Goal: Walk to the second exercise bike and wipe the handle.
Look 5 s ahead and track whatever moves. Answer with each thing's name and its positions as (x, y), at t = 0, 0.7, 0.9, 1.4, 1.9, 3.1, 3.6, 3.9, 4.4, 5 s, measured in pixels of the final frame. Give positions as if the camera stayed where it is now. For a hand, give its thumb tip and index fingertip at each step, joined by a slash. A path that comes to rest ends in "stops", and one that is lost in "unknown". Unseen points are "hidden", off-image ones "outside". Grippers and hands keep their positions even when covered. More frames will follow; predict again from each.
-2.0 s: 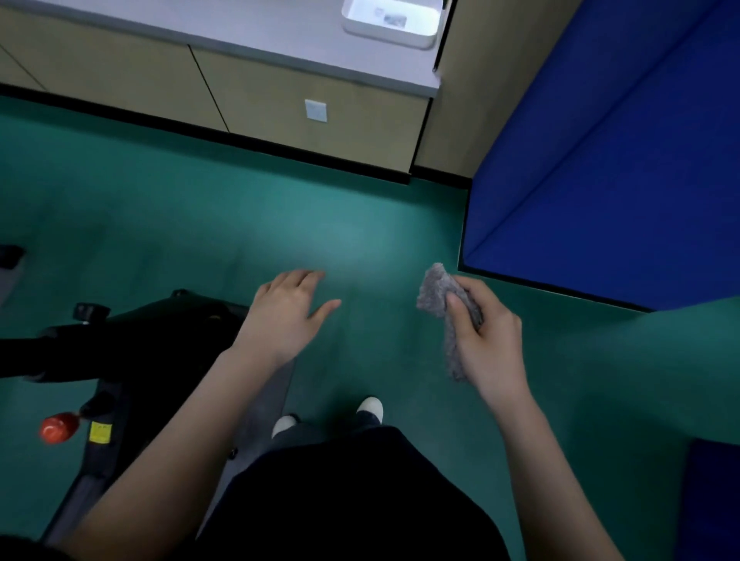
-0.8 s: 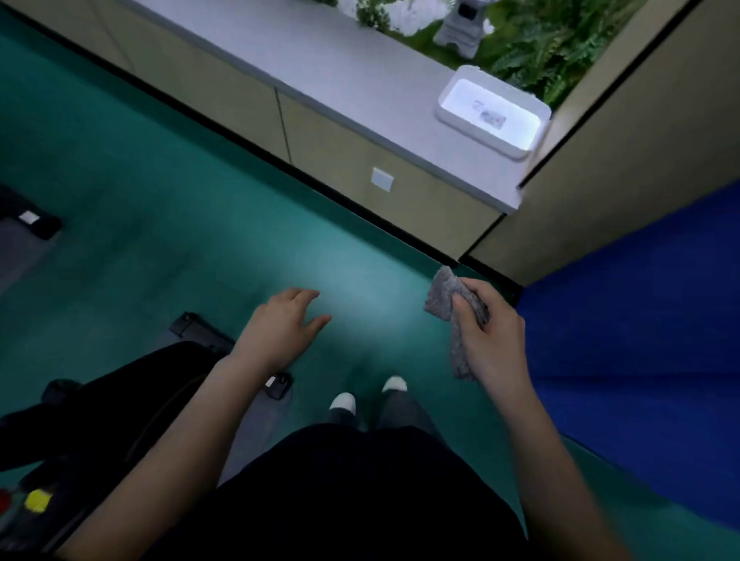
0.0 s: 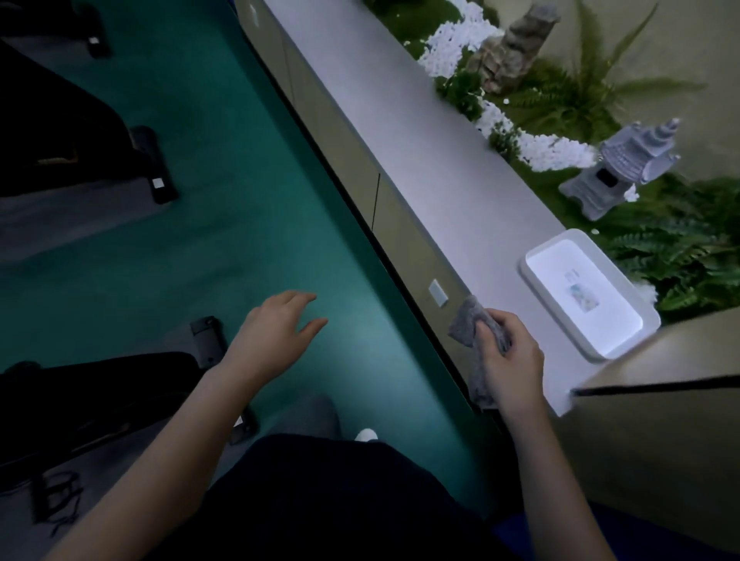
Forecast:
gray cleaning cloth: (478, 341) (368, 139) (328, 103) (272, 35) (239, 4) outside outside outside outside outside
left hand: (323, 317)/(311, 294) (272, 152)/(260, 144) (242, 144)/(229, 140) (197, 90)/(178, 95) (181, 57)/(161, 66) (8, 67)/outside outside outside outside outside
right hand: (479, 322)/(475, 317) (367, 128)/(361, 123) (325, 96)/(318, 88) (265, 27)/(259, 23) outside outside outside outside outside outside

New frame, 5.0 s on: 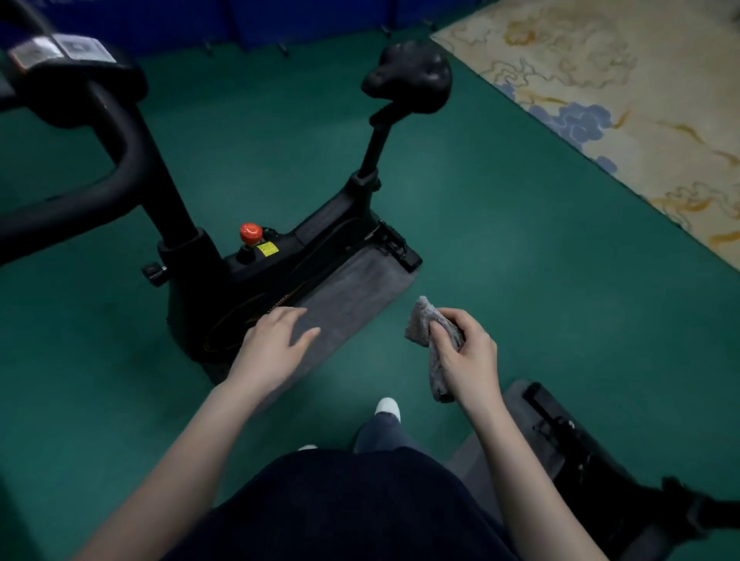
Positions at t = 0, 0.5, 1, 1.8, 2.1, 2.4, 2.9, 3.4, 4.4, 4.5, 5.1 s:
gray cleaning cloth: (432, 337) (439, 261) (353, 194) (199, 104) (124, 56) (2, 84) outside outside outside outside outside
left hand: (317, 327)/(304, 307) (325, 304)/(302, 291) (262, 270)/(239, 267) (184, 303)/(158, 323) (171, 313)/(144, 345) (81, 329)/(44, 371) outside outside outside outside outside
right hand: (433, 324)/(427, 318) (436, 253)/(429, 247) (350, 186)/(341, 181) (186, 97)/(176, 94) (105, 50)/(88, 39) outside outside outside outside outside outside

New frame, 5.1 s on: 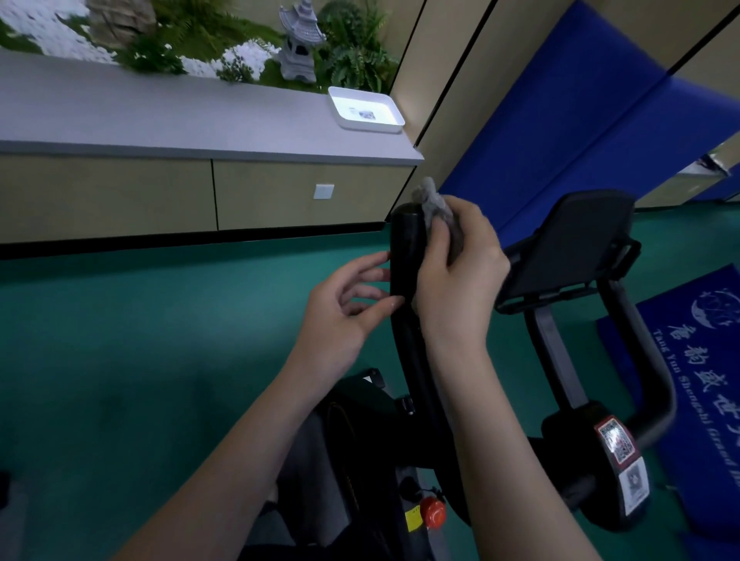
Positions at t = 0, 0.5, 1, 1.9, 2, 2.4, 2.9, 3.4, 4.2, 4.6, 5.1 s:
gray cleaning cloth: (436, 214) (430, 277) (429, 317) (381, 253) (379, 281) (379, 296) (373, 290) (368, 295) (418, 210) (419, 255) (432, 349)
left hand: (398, 302)/(391, 253) (402, 294)/(396, 253) (397, 296)/(392, 264) (409, 313)/(399, 303) (409, 316)/(399, 302) (411, 321)/(402, 313) (410, 321)/(401, 311) (409, 322)/(401, 309) (408, 324)/(399, 308) (405, 328)/(401, 315) (408, 258)/(389, 200)
right hand: (446, 219)/(438, 202) (438, 259)/(420, 242) (431, 313)/(431, 287) (396, 260)/(384, 253) (394, 286)/(382, 283) (374, 295)/(371, 294) (362, 288)/(356, 291) (356, 288)/(371, 291) (412, 174)/(418, 191) (434, 214)/(428, 225) (434, 319)/(427, 313)

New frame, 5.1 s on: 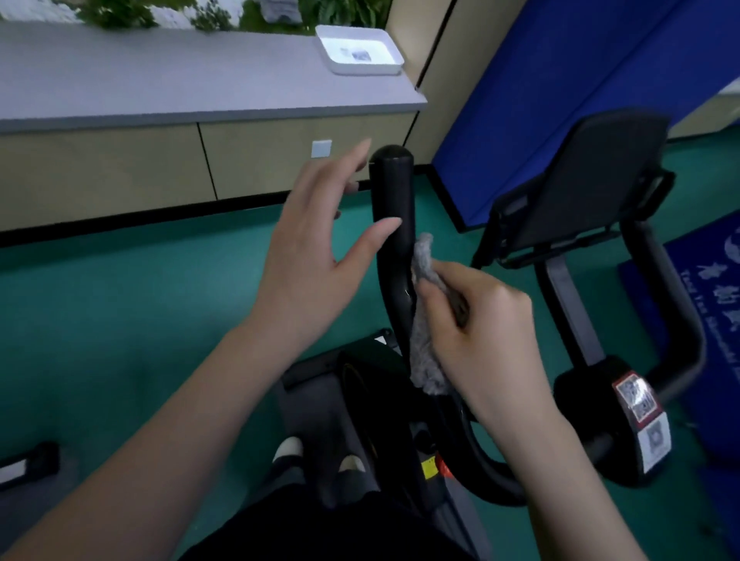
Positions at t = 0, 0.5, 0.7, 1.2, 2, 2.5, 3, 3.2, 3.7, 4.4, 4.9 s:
gray cleaning cloth: (427, 312) (443, 345) (440, 336) (457, 354) (441, 351) (432, 345) (411, 284) (427, 358) (447, 405) (451, 352) (471, 398)
left hand: (390, 211)/(365, 142) (409, 208)/(389, 140) (432, 240)/(422, 217) (430, 243)/(414, 235) (435, 235)/(424, 212) (446, 213)/(414, 210) (437, 209)/(410, 216) (435, 209)/(416, 213) (446, 240)/(427, 228) (430, 270)/(415, 270) (433, 275)/(415, 273)
right hand: (427, 279)/(420, 273) (438, 317)/(430, 300) (437, 307)/(431, 290) (444, 317)/(434, 318) (440, 326)/(434, 311) (439, 335)/(450, 321) (405, 285)/(414, 273) (431, 351)/(439, 343) (446, 404)/(457, 396) (435, 300)/(432, 298) (450, 347)/(440, 350)

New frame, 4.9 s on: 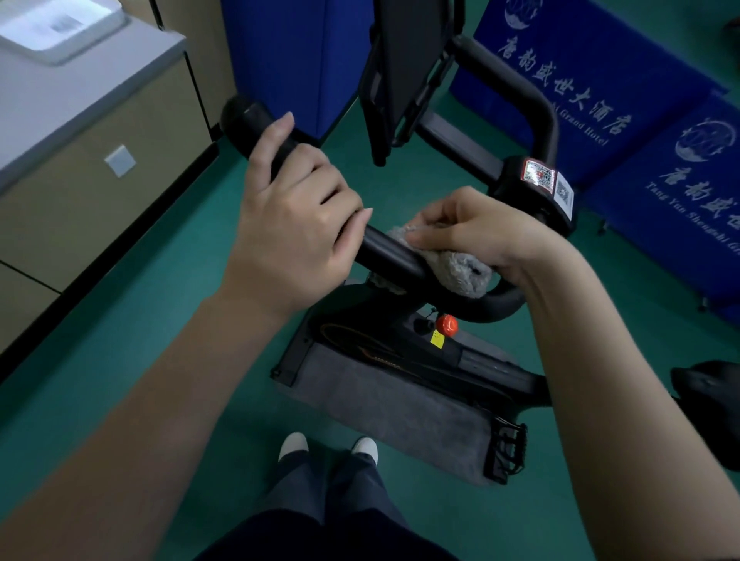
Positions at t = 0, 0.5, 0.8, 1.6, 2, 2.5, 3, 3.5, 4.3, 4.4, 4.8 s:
gray cleaning cloth: (449, 264) (496, 296) (494, 286) (537, 311) (527, 327) (434, 344) (382, 327) (449, 346) (535, 273) (535, 268) (538, 233)
left hand: (359, 194)/(340, 205) (422, 239)/(403, 247) (424, 238)/(404, 247) (427, 241)/(405, 250) (425, 238)/(405, 247) (425, 240)/(408, 244) (398, 241)/(398, 227) (451, 266)/(442, 250) (465, 270)/(451, 270) (468, 268)/(455, 268) (492, 277)/(473, 278)
right hand: (407, 241)/(402, 249) (456, 262)/(447, 263) (497, 266)/(483, 258) (551, 309)/(553, 292) (551, 315)/(560, 310) (463, 329)/(458, 328) (410, 307)/(407, 304) (472, 331)/(475, 327) (546, 286)/(533, 274) (546, 274)/(533, 268) (546, 232)/(536, 226)

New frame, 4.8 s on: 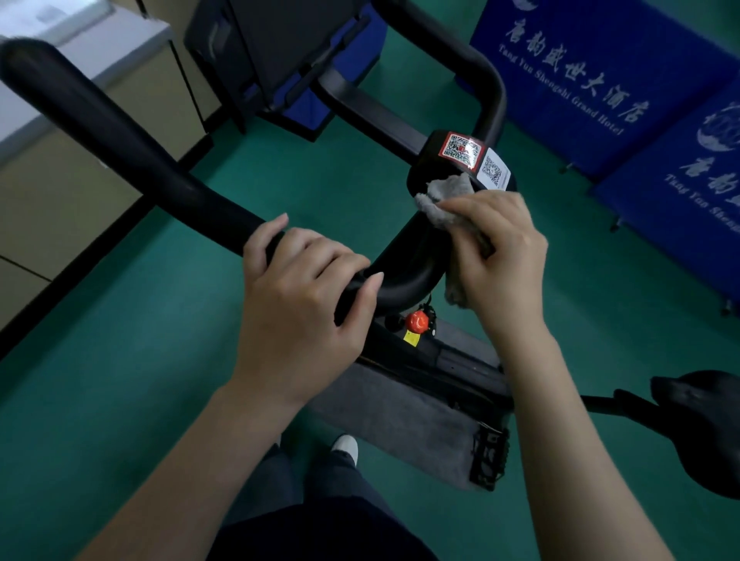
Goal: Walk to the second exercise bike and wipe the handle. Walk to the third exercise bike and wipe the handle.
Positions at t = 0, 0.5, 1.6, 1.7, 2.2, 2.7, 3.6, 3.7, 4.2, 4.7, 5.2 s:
gray cleaning cloth: (449, 217) (455, 216) (473, 236) (471, 238) (455, 209) (415, 269) (446, 222) (458, 220) (455, 267) (317, 531) outside
left hand: (371, 266)/(359, 267) (383, 265)/(365, 263) (393, 275)/(369, 278) (392, 275)/(370, 280) (391, 275)/(367, 281) (378, 294)/(342, 266) (372, 290)/(338, 253) (386, 283)/(349, 252) (435, 312)/(384, 294) outside outside
right hand: (456, 217)/(446, 210) (464, 222)/(455, 208) (480, 237)/(484, 225) (477, 240)/(480, 230) (459, 198)/(450, 185) (400, 254)/(379, 253) (440, 197)/(423, 191) (452, 198)/(435, 190) (444, 243)/(426, 241) (283, 515)/outside outside

